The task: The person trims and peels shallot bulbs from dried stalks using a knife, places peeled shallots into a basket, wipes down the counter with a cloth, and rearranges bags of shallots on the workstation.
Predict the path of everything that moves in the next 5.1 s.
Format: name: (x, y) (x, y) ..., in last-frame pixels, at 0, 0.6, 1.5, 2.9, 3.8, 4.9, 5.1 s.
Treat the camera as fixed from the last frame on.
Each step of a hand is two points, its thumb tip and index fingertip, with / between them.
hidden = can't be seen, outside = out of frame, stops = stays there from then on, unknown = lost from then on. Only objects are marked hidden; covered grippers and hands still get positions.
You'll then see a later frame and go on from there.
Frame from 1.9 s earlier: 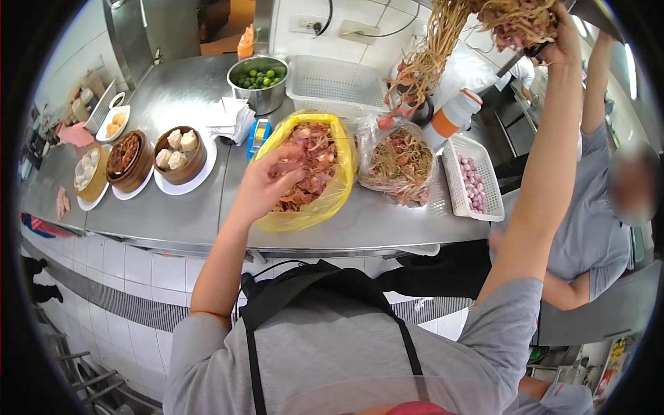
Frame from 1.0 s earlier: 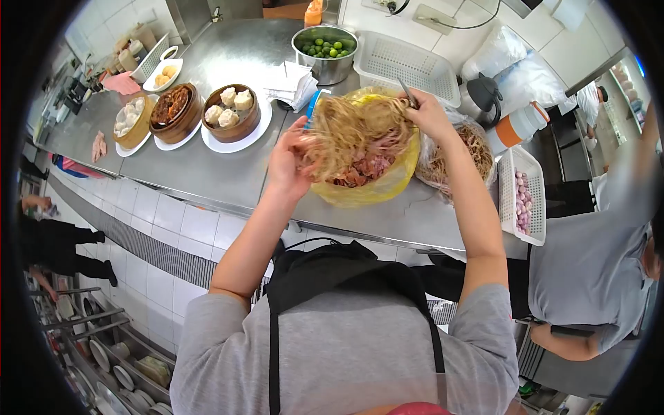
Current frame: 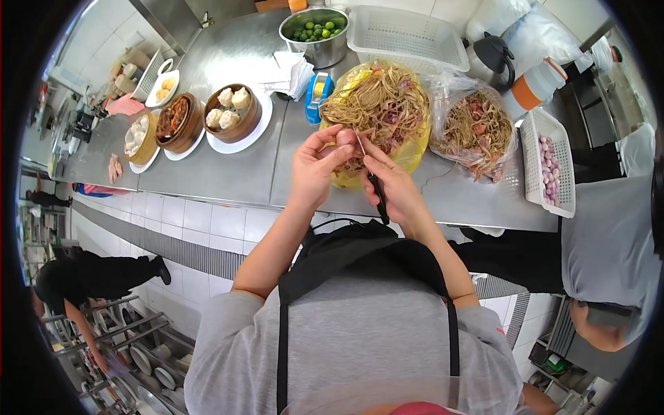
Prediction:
black-handled knife: (373, 182) (374, 164) (383, 149) (379, 129) (384, 141) (381, 134) (392, 130)
shallot bulb: (345, 137) (348, 121) (353, 105) (350, 115) (350, 127) (354, 114) (356, 115)
left hand: (347, 145)/(341, 126) (348, 129)/(346, 107) (351, 107)/(353, 92) (346, 120)/(344, 99) (341, 128)/(352, 106) (356, 114)/(354, 89) (348, 115)/(353, 93)
right hand: (367, 153)/(360, 136) (372, 124)/(368, 132) (377, 130)/(374, 103) (379, 125)/(378, 94) (382, 132)/(376, 108) (379, 130)/(374, 102) (390, 125)/(385, 99)

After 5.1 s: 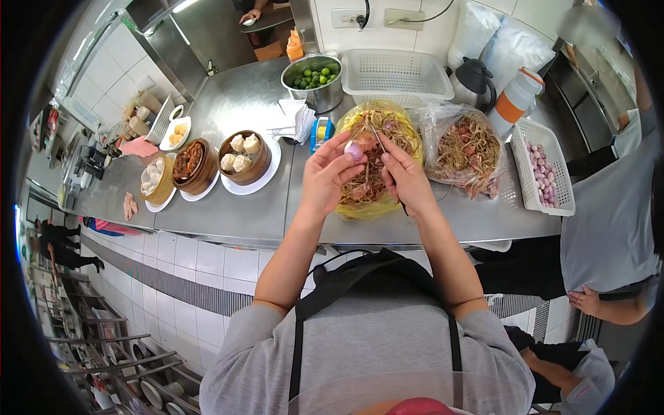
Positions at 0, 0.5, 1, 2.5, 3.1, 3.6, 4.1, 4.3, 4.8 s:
black-handled knife: (386, 161) (370, 173) (375, 178) (366, 163) (379, 162) (365, 159) (374, 153) (381, 137) hidden
shallot bulb: (354, 151) (352, 144) (353, 145) (347, 146) (345, 144) (345, 145) (339, 145) (329, 145) (359, 158)
left hand: (347, 152)/(350, 132) (347, 146)/(346, 132) (349, 145)/(348, 132) (349, 148)/(345, 133) (335, 147)/(339, 128) (337, 147)/(340, 133) (333, 145)/(337, 130) (329, 146)/(324, 129) (364, 166)/(351, 131)
right hand: (384, 156)/(378, 135) (369, 164)/(365, 138) (372, 164)/(366, 140) (365, 164)/(361, 138) (378, 158)/(374, 136) (365, 160)/(358, 136) (372, 156)/(367, 144) (375, 143)/(376, 134) (363, 162)/(366, 150)

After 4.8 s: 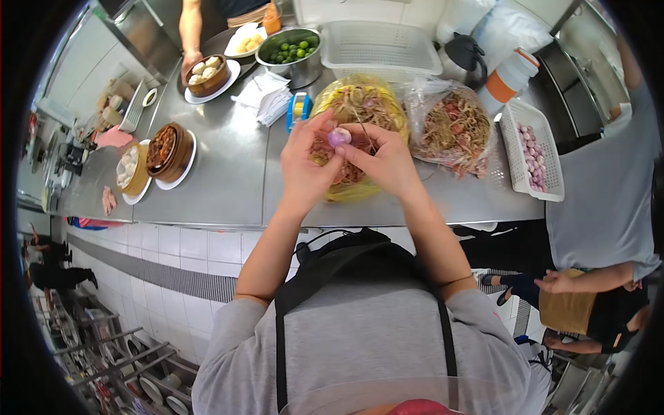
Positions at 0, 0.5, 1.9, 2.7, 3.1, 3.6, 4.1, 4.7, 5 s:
bunch of dried shallot stalks: (361, 109) (361, 109) (331, 138) (340, 142) (340, 142) (340, 142) (340, 142) (340, 142) (342, 130)
left hand: (345, 146)/(330, 108) (298, 135)/(292, 120) (302, 114)/(300, 106) (253, 174)/(244, 164) (262, 162)/(264, 155) (272, 148)/(270, 130) (326, 223)/(317, 189) (312, 187)/(309, 192) (310, 134)/(308, 127)
right hand: (343, 143)/(347, 129) (471, 111)/(479, 110) (423, 82)/(432, 79) (422, 89)/(432, 84) (424, 85)/(431, 76) (427, 83)/(438, 78) (503, 113)/(514, 110) (389, 117)/(403, 90) (349, 104)/(353, 86)

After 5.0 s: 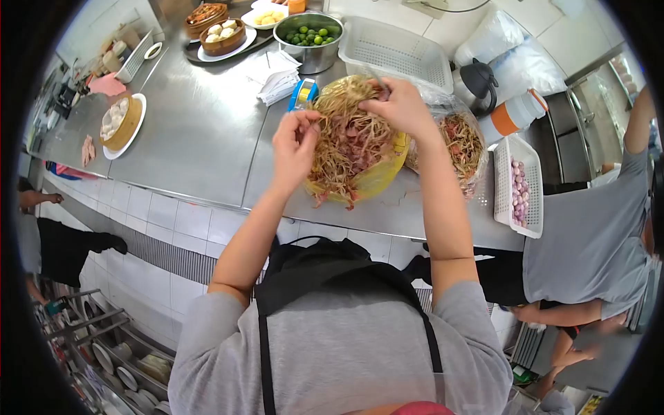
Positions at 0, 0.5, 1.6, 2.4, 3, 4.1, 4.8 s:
bunch of dried shallot stalks: (345, 127) (355, 98) (350, 110) (368, 122) stops
black-handled knife: (379, 81) (429, 64) hidden (368, 165) (364, 160) (363, 158) (357, 168)
shallot bulb: hidden hidden hidden (345, 119) (352, 122) (339, 122) (336, 133)
left hand: (315, 123)/(315, 116) (312, 91)/(324, 85) (353, 125)/(353, 115) (345, 125)/(343, 107) (345, 130)/(350, 108) (318, 111)/(326, 98) (341, 141)/(339, 115)
right hand: (363, 103)/(371, 86) (399, 69)/(392, 62) (379, 108)/(383, 105) (367, 136)/(358, 120) (368, 125)/(364, 133) (363, 125)/(349, 112) (357, 141)/(347, 134)

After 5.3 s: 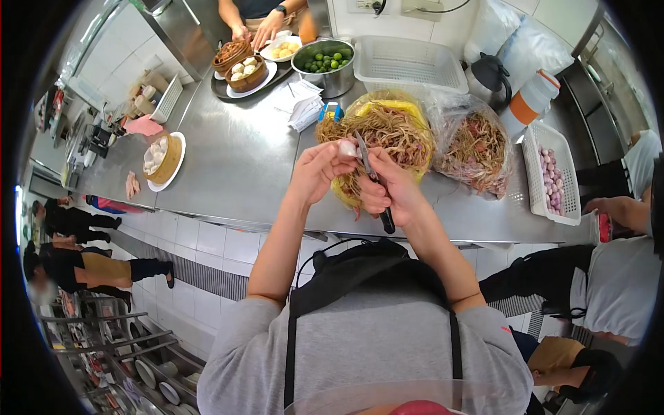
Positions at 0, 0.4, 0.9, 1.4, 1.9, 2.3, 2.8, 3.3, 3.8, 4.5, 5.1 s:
black-handled knife: (375, 182) (380, 174) (368, 168) (385, 164) (371, 179) (371, 181) (383, 176) (367, 179) (381, 168) (377, 165) (366, 162)
shallot bulb: (347, 149) (342, 144) (345, 139) (341, 147) (344, 140) (343, 140) (339, 149) (344, 141) (341, 143) (332, 135) (345, 132)
left hand: (335, 145)/(350, 137) (340, 146)/(339, 129) (349, 147)/(341, 126) (334, 151)/(341, 129) (345, 143)/(341, 129) (344, 146)/(341, 129) (334, 152)/(340, 132) (344, 144)/(342, 127) (332, 144)/(340, 124) (327, 138)/(328, 119) (341, 135)/(341, 118)
right hand: (374, 154)/(370, 156) (374, 145)/(370, 145) (359, 153)/(353, 132) (377, 143)/(372, 129) (362, 159)/(356, 137) (364, 159)/(358, 139) (372, 153)/(367, 135) (357, 154)/(352, 134) (373, 143)/(369, 125) (369, 143)/(368, 117) (364, 155)/(360, 127)

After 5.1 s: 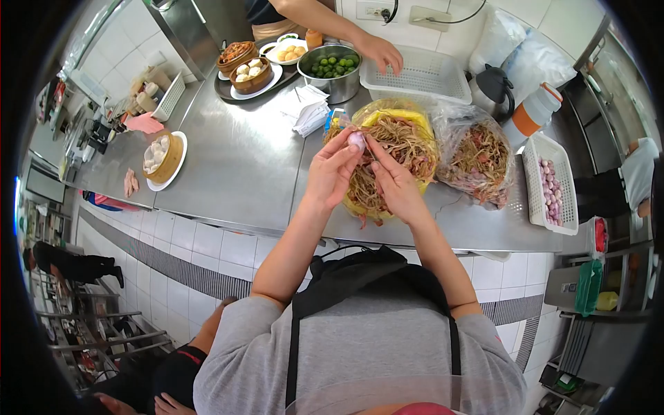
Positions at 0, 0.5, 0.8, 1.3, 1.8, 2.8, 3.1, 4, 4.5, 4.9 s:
black-handled knife: (376, 171) (380, 183) (389, 178) (405, 171) (368, 161) (388, 135) (388, 126) (423, 168) (446, 184) hidden
shallot bulb: (356, 140) (352, 144) (349, 149) (345, 147) (348, 143) (327, 147) (327, 159) (366, 166) (420, 174) hidden
left hand: (352, 143)/(352, 126) (347, 150)/(346, 129) (338, 149)/(348, 132) (341, 148)/(343, 132) (353, 149)/(347, 130) (315, 149)/(326, 130) (322, 160)/(324, 139) (369, 168)/(364, 122) (324, 135)/(328, 126) (323, 151)/(325, 143)
right hand: (374, 163)/(371, 136) (371, 161)/(366, 138) (382, 155)/(376, 136) (400, 147)/(397, 127) (369, 165)/(366, 139) (393, 140)/(385, 122) (389, 133)/(395, 128) (406, 154)/(399, 143) (421, 178)/(420, 173) (553, 172)/(565, 172)

